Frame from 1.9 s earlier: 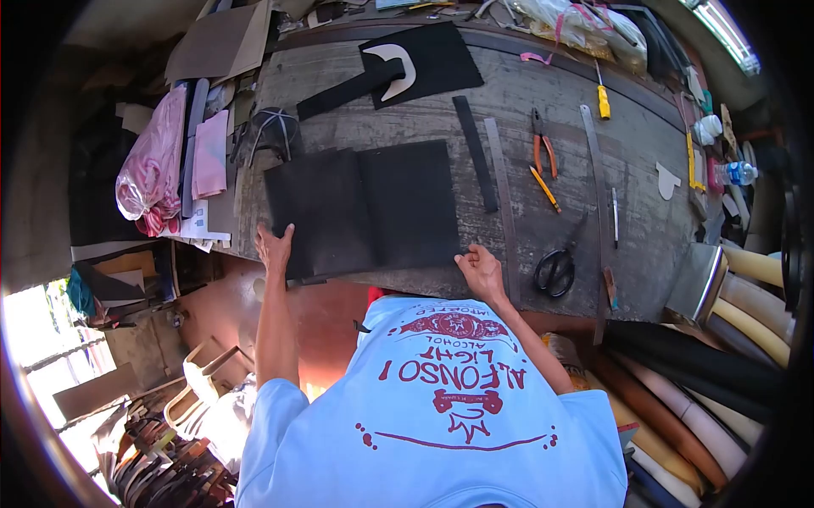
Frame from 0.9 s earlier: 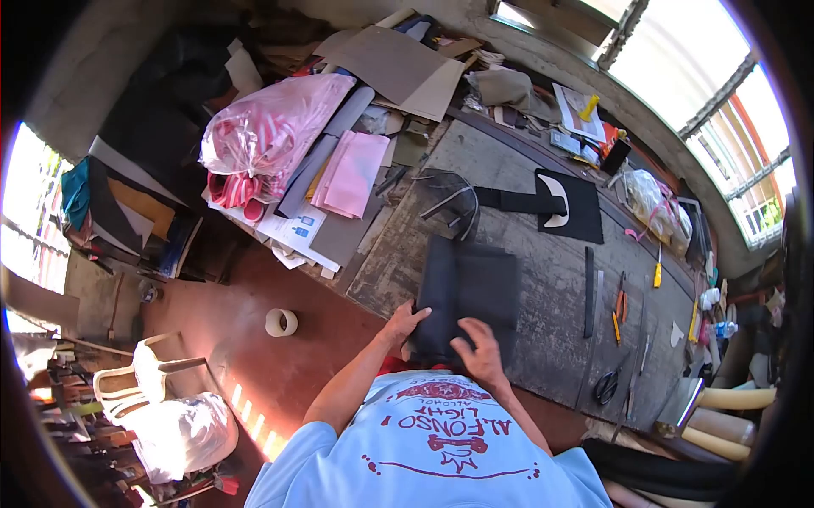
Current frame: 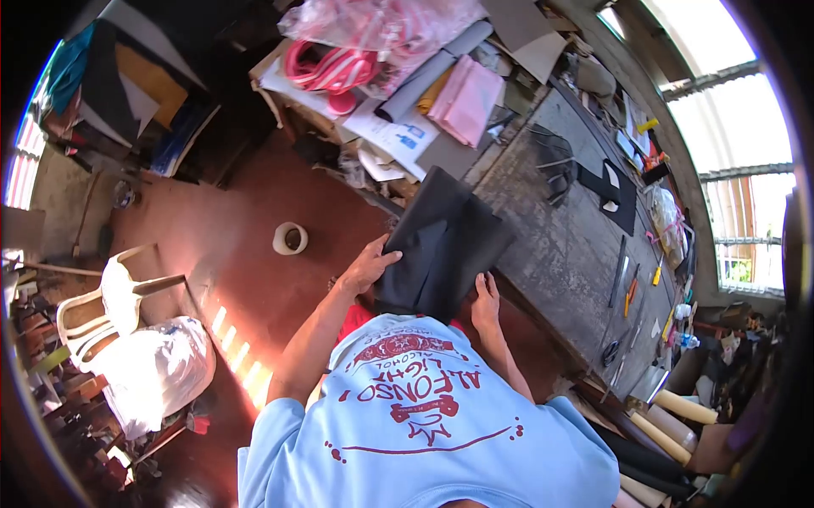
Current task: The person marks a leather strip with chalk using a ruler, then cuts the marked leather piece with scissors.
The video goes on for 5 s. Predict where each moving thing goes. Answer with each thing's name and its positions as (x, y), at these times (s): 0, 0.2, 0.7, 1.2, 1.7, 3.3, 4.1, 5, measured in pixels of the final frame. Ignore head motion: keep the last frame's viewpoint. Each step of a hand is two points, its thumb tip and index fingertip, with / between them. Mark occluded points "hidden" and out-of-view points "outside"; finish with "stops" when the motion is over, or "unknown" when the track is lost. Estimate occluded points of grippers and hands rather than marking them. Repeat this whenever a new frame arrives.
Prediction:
large black leather sheet: (441, 248) (366, 223) (250, 180) (196, 127) (198, 65) hidden hidden hidden
left hand: (402, 255)/(408, 241) (310, 243)/(316, 226) (221, 204)/(223, 197) (199, 144)/(192, 135) (191, 88)/(192, 85) (388, 30)/(392, 27) (322, 46)/(328, 47) (214, 70)/(223, 79)
right hand: (481, 275)/(480, 265) (421, 254)/(425, 228) (275, 173)/(290, 164) (210, 132)/(213, 113) (181, 88)/(195, 77) (302, 64)/(300, 75) (232, 122)/(237, 135) (196, 209)/(200, 210)

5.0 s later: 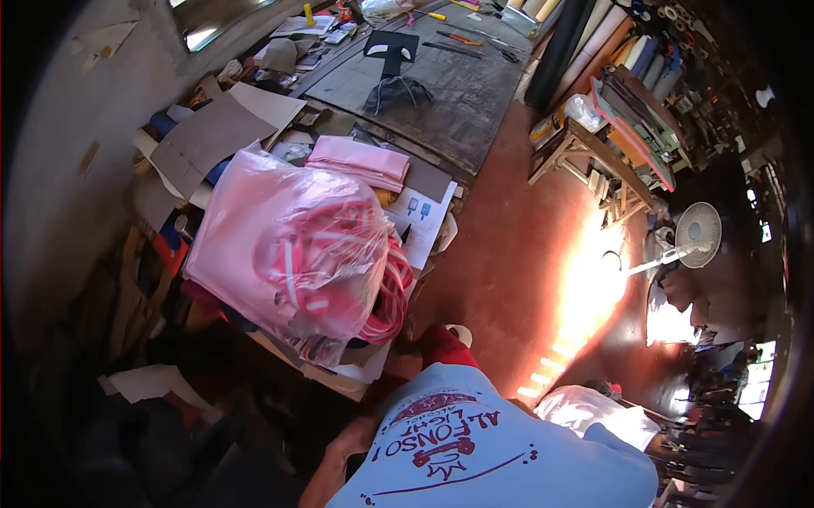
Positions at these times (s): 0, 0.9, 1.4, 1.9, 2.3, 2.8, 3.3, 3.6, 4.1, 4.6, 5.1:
wide black leather strip: (393, 63) (393, 63) (393, 63) (388, 69) (458, 14) (480, 44) (470, 71) (478, 68) (481, 84) stops
left hand: (384, 435)/(386, 422) (518, 175)/(516, 167) (425, 73)/(411, 75) (382, 77)/(376, 83) (483, 26)/(478, 25) (447, 73)/(438, 72) (414, 80)/(405, 83) (441, 84)/(435, 87) (457, 116)/(446, 113) (478, 63)/(469, 59) (486, 60)/(480, 58)
right hand: (500, 402)/(497, 399) (572, 247)/(570, 245) (569, 177)/(567, 180) (553, 114)/(551, 116) (497, 32)/(486, 19) (504, 36)/(497, 33) (509, 69)/(504, 66) (505, 61)/(500, 58) (490, 56)/(486, 51) (480, 55)/(478, 51) (481, 54)/(481, 52)

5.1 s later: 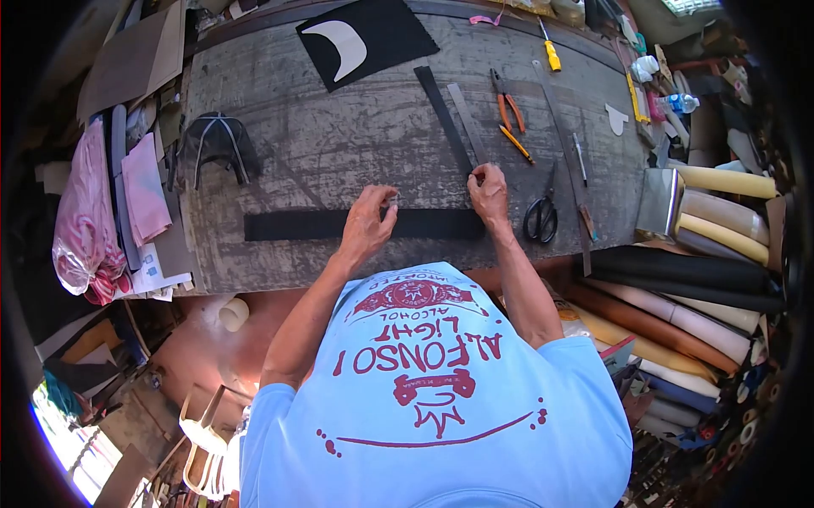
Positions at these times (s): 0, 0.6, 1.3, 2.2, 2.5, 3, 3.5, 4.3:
long narrow black strap: (445, 122) (426, 153) (382, 171) (410, 231) (432, 232) (433, 244) (420, 235) (397, 236)
left hand: (394, 207)/(394, 192) (408, 155)/(415, 165) (224, 162)/(235, 134) (276, 268)/(277, 262) (303, 264)/(296, 257) (301, 272)/(296, 267) (251, 233)/(248, 238) (295, 263)/(276, 240)
right hand: (474, 176)/(478, 173) (436, 185)/(440, 174) (511, 173)/(515, 166) (579, 192)/(587, 194) (578, 199)/(585, 190) (335, 265)/(341, 259) (314, 231)/(324, 230) (312, 231)/(323, 231)

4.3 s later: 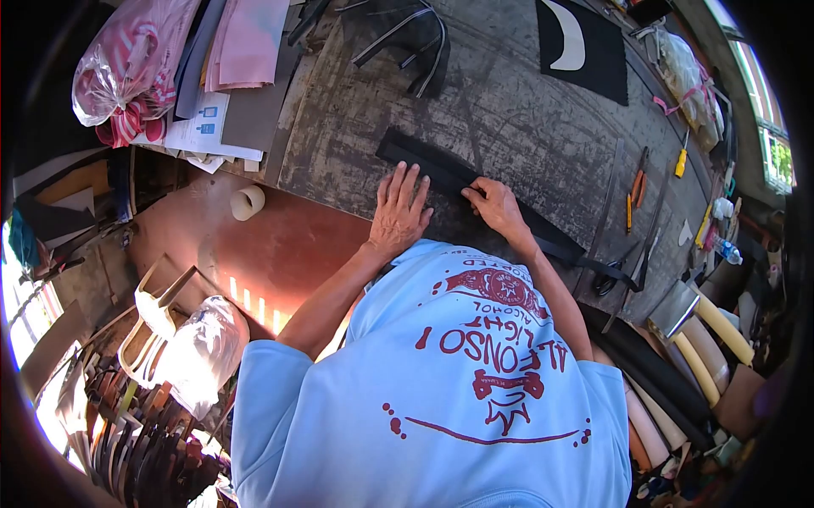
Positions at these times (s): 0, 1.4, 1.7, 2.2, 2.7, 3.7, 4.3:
long narrow black strap: (553, 250) (554, 249) (551, 248) (571, 256) (580, 264) (580, 266) (570, 262)
left hand: (427, 212)/(427, 180) (425, 200)/(414, 163) (429, 200)/(424, 165) (436, 187)/(425, 165) (451, 184)/(417, 161) (523, 254)/(541, 232) (532, 267)/(548, 241)
right hand: (465, 191)/(471, 195) (465, 190)/(472, 195) (465, 191)/(477, 196) (520, 219)/(526, 222) (538, 237)/(542, 238) (537, 234)/(543, 237) (576, 268)/(577, 268)

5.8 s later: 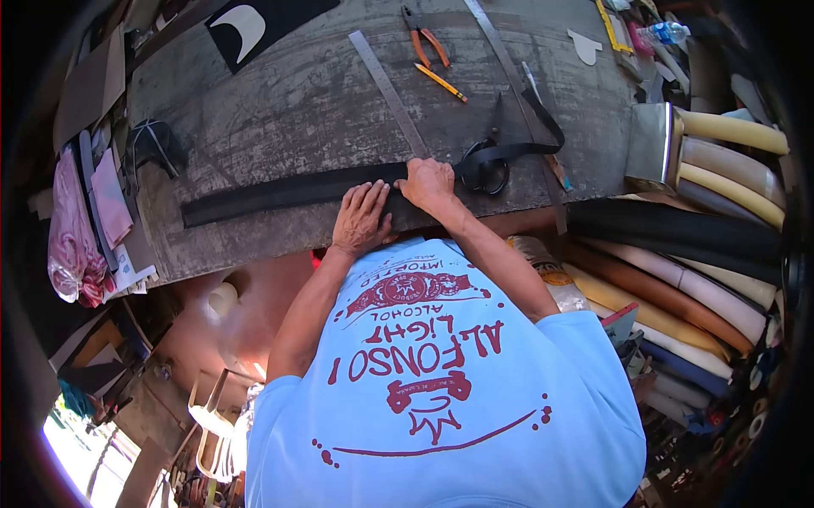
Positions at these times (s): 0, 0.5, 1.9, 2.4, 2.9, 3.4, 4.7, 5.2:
black scissors: (487, 160) (485, 155) (512, 233) (414, 259) (411, 257) (409, 249) (405, 240) (403, 239)
right hand: (399, 182)/(414, 174) (481, 178)/(491, 171) (501, 250)/(518, 239) (402, 277)/(414, 269) (397, 268)/(409, 262) (393, 260)/(407, 254) (387, 253)/(406, 247) (384, 248)/(406, 246)

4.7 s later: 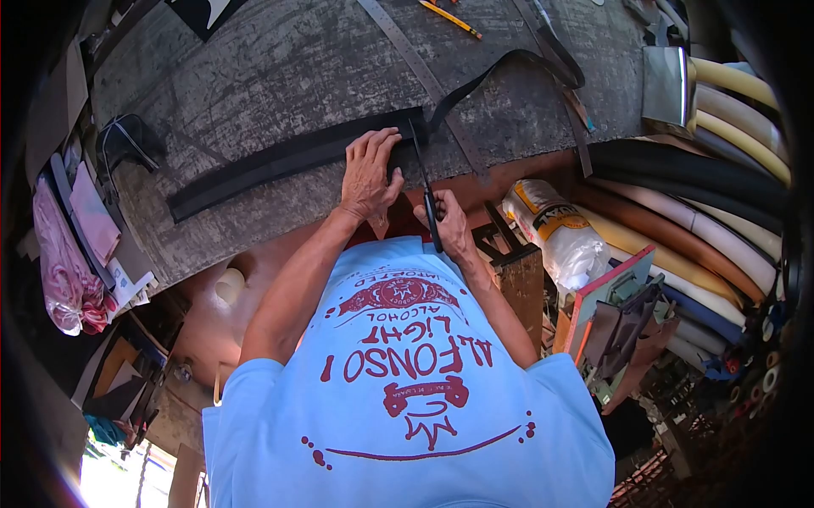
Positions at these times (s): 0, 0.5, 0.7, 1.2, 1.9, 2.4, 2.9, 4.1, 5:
black scissors: (427, 194) (425, 193) (427, 193) (428, 192) (437, 194) (438, 194) (430, 193) (498, 173) (525, 170)
right hand: (412, 211)/(431, 202) (409, 207)/(431, 201) (410, 205)/(430, 201) (411, 205)/(431, 202) (422, 206)/(436, 203) (424, 205)/(436, 204) (415, 206)/(429, 203) (484, 173)/(490, 178) (515, 175)/(528, 170)

